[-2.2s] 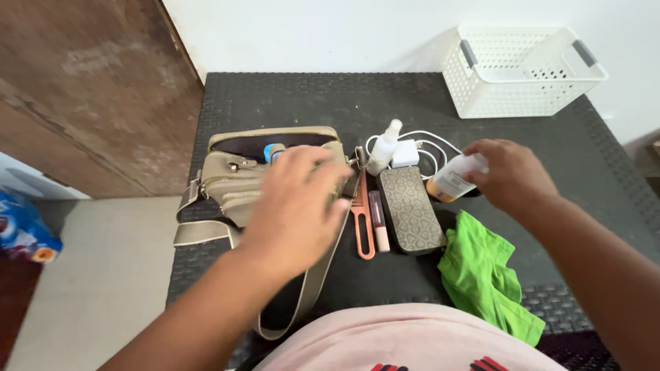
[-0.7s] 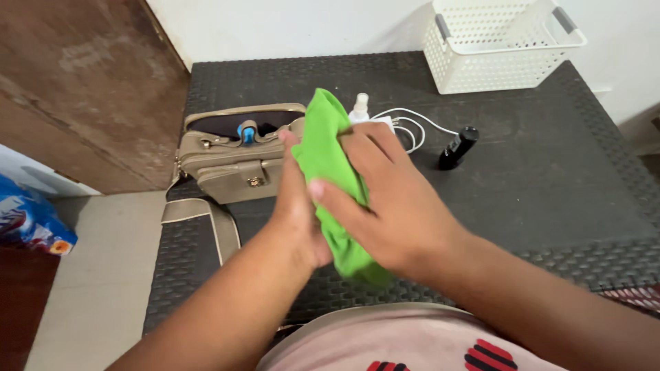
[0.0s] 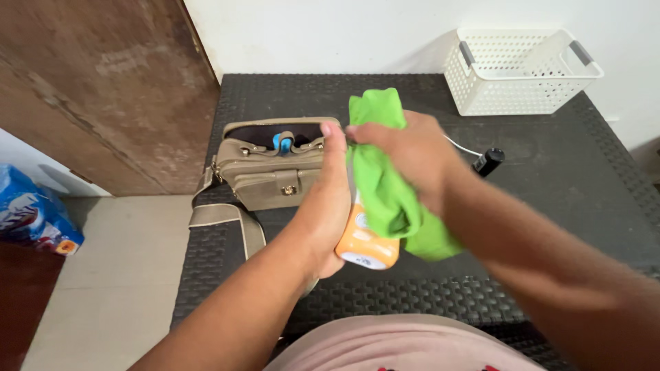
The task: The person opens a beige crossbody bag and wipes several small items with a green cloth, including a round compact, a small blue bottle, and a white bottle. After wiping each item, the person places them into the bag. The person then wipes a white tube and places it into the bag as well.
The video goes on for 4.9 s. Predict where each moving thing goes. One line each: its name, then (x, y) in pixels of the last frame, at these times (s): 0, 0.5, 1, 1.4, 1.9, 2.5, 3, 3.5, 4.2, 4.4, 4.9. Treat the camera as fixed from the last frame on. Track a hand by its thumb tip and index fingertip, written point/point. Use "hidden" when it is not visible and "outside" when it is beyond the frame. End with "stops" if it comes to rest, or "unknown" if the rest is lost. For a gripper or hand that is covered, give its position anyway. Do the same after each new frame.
white and orange bottle: (365, 232) (362, 208) (362, 122) (343, 96) (360, 124) (333, 137) (362, 178) (339, 180) (320, 169) (340, 192) (337, 196)
green cloth: (390, 175) (381, 156) (382, 157) (367, 192) (402, 174) (385, 167) (400, 141) (342, 138) (331, 197) (359, 165) (360, 165)
left hand: (328, 125)/(391, 156) (331, 120)/(370, 145) (340, 102)/(375, 122) (314, 80)/(353, 108) (331, 94)/(357, 114) (314, 83)/(361, 109) (393, 183)/(374, 163) (298, 106)/(357, 109) (289, 136)/(338, 141) (301, 132)/(350, 138) (315, 125)/(348, 167)
right hand: (354, 129)/(352, 131) (372, 62)/(352, 84) (372, 92)/(362, 102) (368, 110)/(337, 121) (397, 77)/(353, 102) (427, 84)/(391, 107) (380, 68)/(372, 83) (347, 105)/(362, 61) (324, 203)/(320, 180) (332, 131)/(339, 113) (320, 106)/(328, 104)

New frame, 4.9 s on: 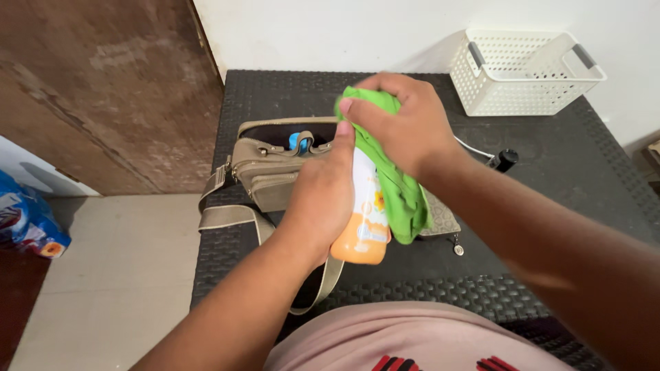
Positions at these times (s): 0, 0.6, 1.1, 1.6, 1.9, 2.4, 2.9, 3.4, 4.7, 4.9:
white and orange bottle: (365, 201) (314, 118) (369, 134) (385, 112) (366, 151) (378, 185) (358, 198) (320, 131) (323, 122) (337, 121)
green cloth: (392, 170) (337, 210) (413, 200) (408, 172) (404, 175) (408, 174) (390, 200) (369, 215) (356, 184) (363, 169)
left hand: (345, 128)/(373, 171) (288, 81)/(321, 128) (340, 81)/(359, 107) (368, 98)/(406, 121) (355, 99)/(404, 117) (358, 108)/(400, 122) (332, 127)/(370, 138) (268, 98)/(321, 118) (273, 105)/(339, 133) (300, 108)/(361, 133)
right hand: (351, 109)/(355, 107) (331, 155)/(346, 132) (404, 97)/(364, 109) (415, 95)/(403, 113) (391, 128)/(403, 108) (389, 130)/(388, 116) (372, 141)/(365, 132) (361, 143)/(348, 153) (356, 167)/(365, 121) (363, 137)/(372, 128)

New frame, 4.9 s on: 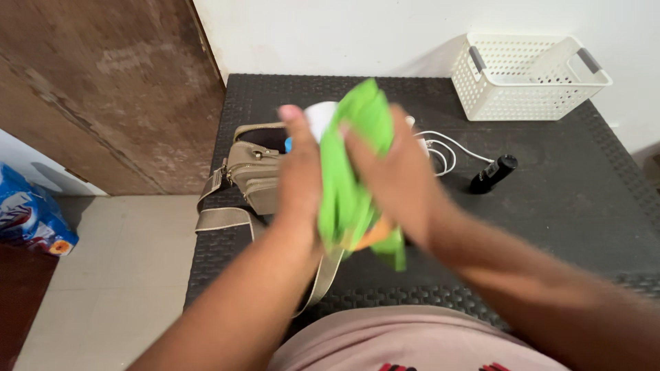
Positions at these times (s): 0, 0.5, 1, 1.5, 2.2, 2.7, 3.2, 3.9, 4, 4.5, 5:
white and orange bottle: (325, 122) (308, 132) (346, 179) (339, 197) (332, 168) (339, 199) (346, 193) (344, 157) (342, 148) (373, 89) (365, 98)
green cloth: (351, 170) (358, 203) (392, 151) (333, 188) (339, 199) (340, 147) (378, 183) (391, 210) (386, 218) (393, 157) (390, 170)
left hand: (286, 109)/(350, 134) (249, 101)/(309, 107) (310, 99)/(368, 125) (312, 124)/(366, 147) (307, 114)/(356, 137) (293, 115)/(355, 136) (310, 107)/(357, 142) (322, 92)/(304, 133) (317, 79)/(301, 124) (361, 109)/(385, 111) (351, 102)/(353, 93)
right hand: (350, 138)/(361, 129) (367, 143)/(346, 138) (369, 119)/(409, 64) (327, 218)/(332, 193) (338, 219)/(343, 196) (328, 159)/(322, 127) (336, 124)/(335, 121) (378, 121)/(329, 144) (367, 123)/(324, 141) (386, 76)/(393, 76) (383, 62)/(360, 99)

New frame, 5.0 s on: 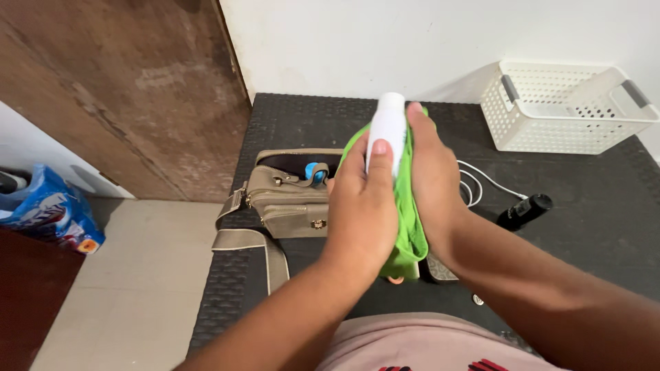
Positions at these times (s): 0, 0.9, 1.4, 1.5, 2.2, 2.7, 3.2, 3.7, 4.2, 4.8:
white and orange bottle: (386, 139) (365, 128) (327, 123) (327, 139) (359, 181) (331, 181) (401, 156) (349, 119) (331, 137) (336, 139)
green cloth: (406, 206) (388, 225) (405, 215) (417, 187) (426, 207) (485, 288) stops
beige crossbody bag: (294, 193) (294, 193) (294, 193) (294, 193) (294, 193) (294, 193) (294, 193) (313, 163) (309, 159) (318, 160)
left hand: (372, 144)/(373, 132) (367, 132)/(350, 135) (294, 98)/(329, 107) (291, 106)/(333, 115) (344, 129)/(385, 174) (341, 204)/(326, 182) (366, 168)/(355, 161) (324, 169)/(314, 151) (323, 173)/(313, 160) (327, 174)/(311, 141)
right hand: (407, 106)/(380, 139) (394, 126)/(362, 154) (406, 137)/(379, 169) (443, 109)/(411, 132) (443, 127)/(411, 146) (482, 249)/(507, 234) (424, 146)/(410, 134) (367, 127)/(364, 107) (333, 160)/(334, 136) (355, 162)/(362, 138)

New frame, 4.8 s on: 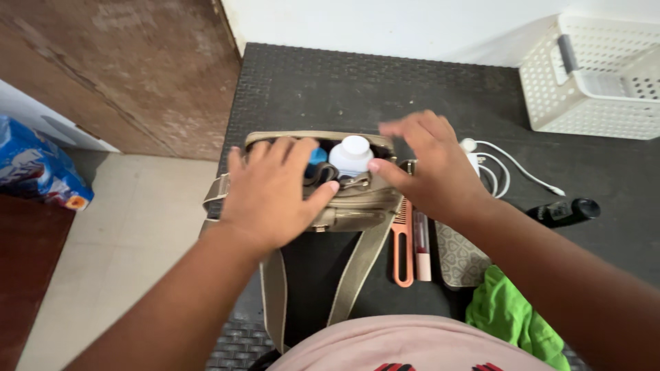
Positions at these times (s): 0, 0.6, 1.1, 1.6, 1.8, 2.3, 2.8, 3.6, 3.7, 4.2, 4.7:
white and orange bottle: (352, 157) (352, 157) (332, 148) (337, 144) (320, 146) (270, 156) (274, 158) hidden hidden hidden hidden
small white spray bottle: (468, 150) (468, 150) (468, 150) (468, 150) (468, 150) (468, 150) (468, 150) (468, 150) (468, 150) (439, 169) (510, 228)
beige crossbody bag: (322, 185) (315, 187) (308, 185) (307, 185) (307, 187) (305, 193) (301, 189) (307, 191) (310, 191) (297, 198) (297, 198)
left hand: (332, 188)/(312, 139) (299, 177)/(288, 157) (294, 191)/(289, 168) (294, 192)/(288, 171) (293, 192)/(287, 173) (287, 193)/(277, 172) (282, 189)/(271, 168) (316, 179)/(267, 190) (313, 181)/(264, 195) (341, 200)/(332, 158) (487, 268)/(452, 211)
right hand: (370, 169)/(380, 137) (349, 168)/(367, 143) (340, 157)/(356, 134) (353, 148)/(351, 120) (329, 145)/(317, 117) (287, 164)/(281, 149) (289, 164)/(284, 147) (305, 161)/(324, 183) (307, 163)/(330, 185) (448, 171)/(449, 145) (547, 217)/(539, 169)

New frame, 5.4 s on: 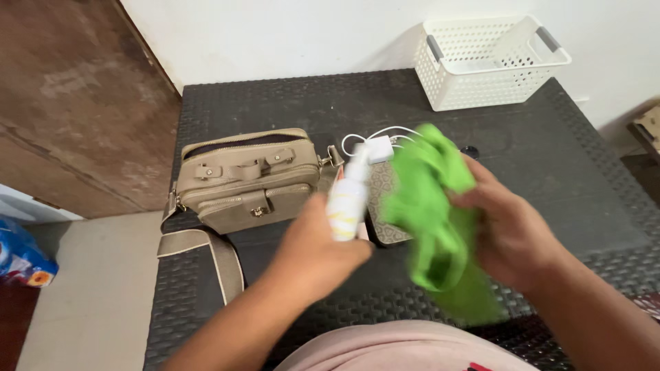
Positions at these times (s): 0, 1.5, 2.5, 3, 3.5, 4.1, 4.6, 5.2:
green cloth: (435, 216) (290, 204) (325, 212) (330, 241) (337, 178) (339, 192) (275, 182) (313, 160)
small white spray bottle: (349, 196) (247, 142) (247, 142) (235, 161) (245, 234) (258, 245) (266, 232) (274, 218)
left hand: (380, 235)/(356, 211) (258, 123)/(316, 128) (255, 138)/(299, 139) (305, 138)/(271, 138) (278, 156)/(296, 189) (314, 195)/(316, 215) (236, 158)/(286, 152) (266, 127)/(315, 131)
right hand: (454, 195)/(429, 152) (286, 191)/(288, 160) (310, 156)/(301, 179) (324, 195)/(305, 190) (338, 144)/(315, 150) (328, 150)/(320, 153) (266, 149)/(272, 152) (299, 131)/(314, 120)

